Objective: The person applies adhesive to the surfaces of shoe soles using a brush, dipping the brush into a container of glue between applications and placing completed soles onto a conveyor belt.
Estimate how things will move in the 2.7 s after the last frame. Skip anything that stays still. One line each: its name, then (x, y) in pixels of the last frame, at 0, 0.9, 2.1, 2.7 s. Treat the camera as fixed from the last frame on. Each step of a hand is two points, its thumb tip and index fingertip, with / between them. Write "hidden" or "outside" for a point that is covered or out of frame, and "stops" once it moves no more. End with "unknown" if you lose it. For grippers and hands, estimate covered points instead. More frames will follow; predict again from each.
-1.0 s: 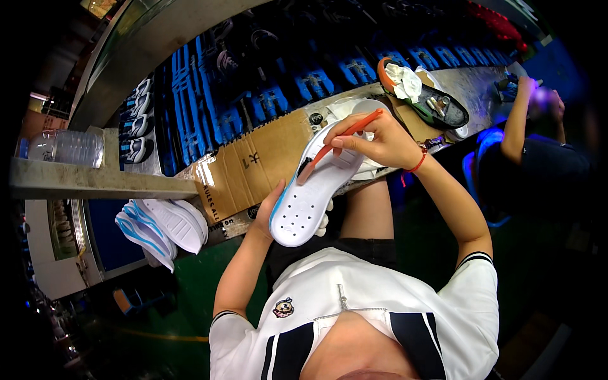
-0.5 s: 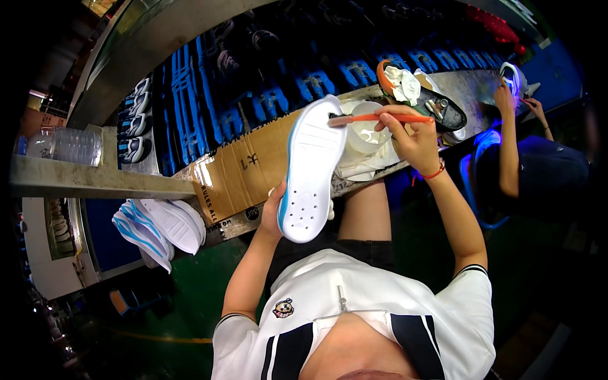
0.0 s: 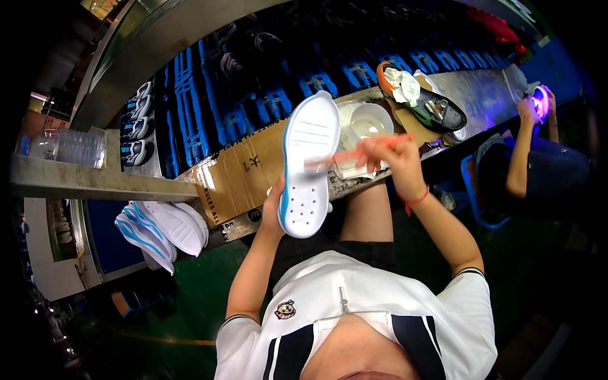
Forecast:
white shoe sole with blue stripe: (309, 164) (287, 140) (277, 140) (291, 159)
orange-handled glue brush: (359, 153) (349, 162) (339, 153) (341, 123)
left hand: (276, 174)/(311, 167) (263, 153)/(286, 140) (252, 156)/(274, 138) (268, 179)/(290, 162)
right hand: (364, 144)/(357, 149) (353, 164)/(346, 159) (346, 152)/(340, 146) (348, 110)/(340, 116)

